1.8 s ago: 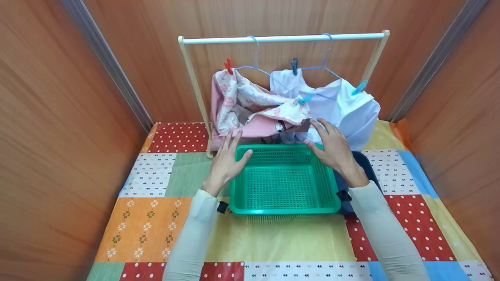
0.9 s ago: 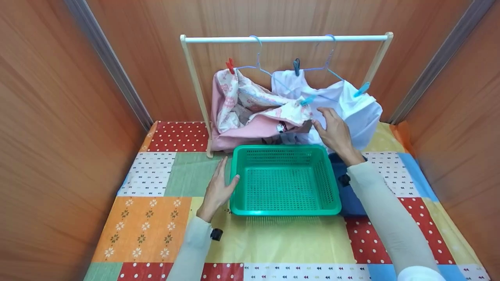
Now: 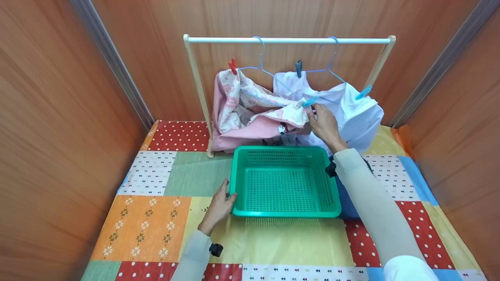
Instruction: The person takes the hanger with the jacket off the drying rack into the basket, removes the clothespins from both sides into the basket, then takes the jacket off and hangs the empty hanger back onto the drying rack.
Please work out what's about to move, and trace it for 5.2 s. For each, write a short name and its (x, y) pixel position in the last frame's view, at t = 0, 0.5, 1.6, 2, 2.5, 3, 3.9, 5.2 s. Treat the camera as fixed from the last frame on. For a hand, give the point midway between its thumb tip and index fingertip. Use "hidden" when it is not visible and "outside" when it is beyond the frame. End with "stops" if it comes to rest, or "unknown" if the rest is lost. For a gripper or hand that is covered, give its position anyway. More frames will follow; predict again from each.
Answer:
pink jacket with floral lining: (256, 112) (256, 111) (253, 112) (253, 112) (254, 110) (258, 109) (273, 117) (281, 144)
blue wire hanger: (262, 71) (262, 71) (257, 72) (258, 70) (260, 66) (266, 63) (283, 80) (291, 138)
red clothespin: (233, 67) (233, 67) (228, 68) (228, 67) (230, 61) (233, 58) (244, 76) (251, 141)
light blue clothespin: (309, 103) (309, 103) (308, 100) (309, 97) (312, 93) (321, 94) (344, 108) (351, 147)
right hand: (305, 109) (303, 109) (300, 109) (302, 108) (303, 104) (314, 106) (336, 120) (344, 156)

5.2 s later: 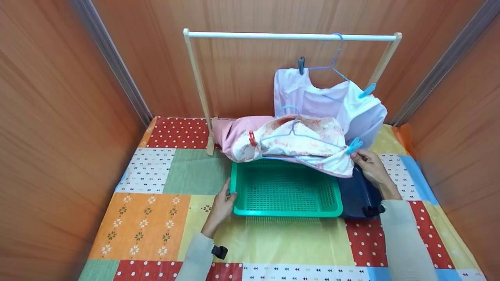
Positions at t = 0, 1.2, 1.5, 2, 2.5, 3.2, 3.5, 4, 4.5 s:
blue wire hanger: (293, 137) (288, 148) stops
red clothespin: (252, 139) (251, 149) stops
light blue clothespin: (354, 146) (342, 155) stops
left hand: (229, 184) (229, 184) (228, 184) (219, 168) (232, 156) (236, 157) stops
right hand: (346, 155) (336, 163) (336, 163) (336, 165) (336, 163) (336, 164) (336, 162) (343, 154) (342, 152)

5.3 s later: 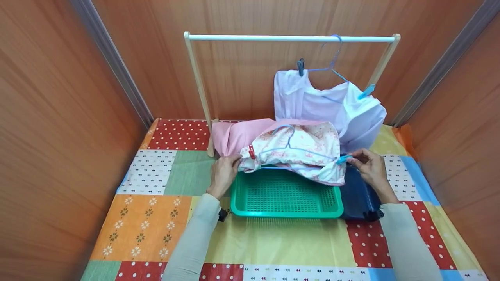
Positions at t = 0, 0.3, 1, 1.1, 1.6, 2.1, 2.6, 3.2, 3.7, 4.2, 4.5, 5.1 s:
light blue clothespin: (345, 158) (349, 155) (364, 159) (364, 160) (358, 169) (350, 181) stops
right hand: (347, 157) (351, 153) (360, 155) (359, 157) (354, 168) (354, 170) (354, 158) (346, 149) (327, 147) (298, 149) (273, 153) (255, 151)

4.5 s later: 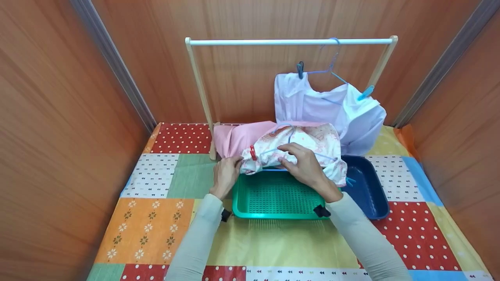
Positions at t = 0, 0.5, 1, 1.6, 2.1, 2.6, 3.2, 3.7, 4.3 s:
red clothespin: (253, 153) (253, 153) (253, 153) (254, 150) (254, 152) (252, 149) (261, 157) (289, 156) (330, 150)
right hand: (274, 154) (256, 153) (249, 150) (247, 151) (248, 152) (245, 151) (255, 157) (283, 156) (323, 151)

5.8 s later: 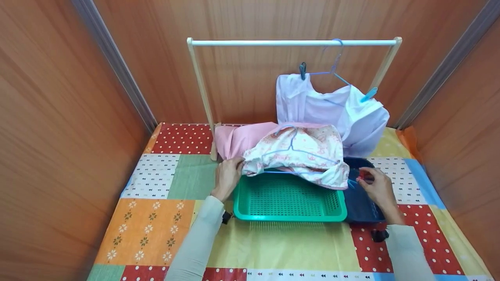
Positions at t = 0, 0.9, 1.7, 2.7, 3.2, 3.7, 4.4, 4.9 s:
red clothespin: (362, 175) (352, 197) stops
right hand: (356, 174) (355, 181) (350, 162) (322, 158) (323, 159) (329, 164) (334, 166) (336, 168)

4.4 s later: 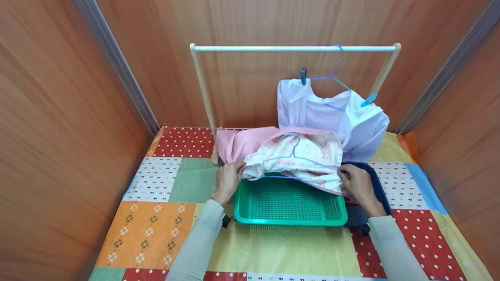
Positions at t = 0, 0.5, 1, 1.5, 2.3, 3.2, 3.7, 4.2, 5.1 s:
blue wire hanger: (294, 158) (294, 159) (292, 158) (294, 158) (303, 158) (322, 157) (329, 146) (330, 123) (291, 90)
right hand: (335, 171) (336, 172) (338, 170) (342, 169) (359, 166) (381, 161) (390, 156) (390, 139) (348, 106)

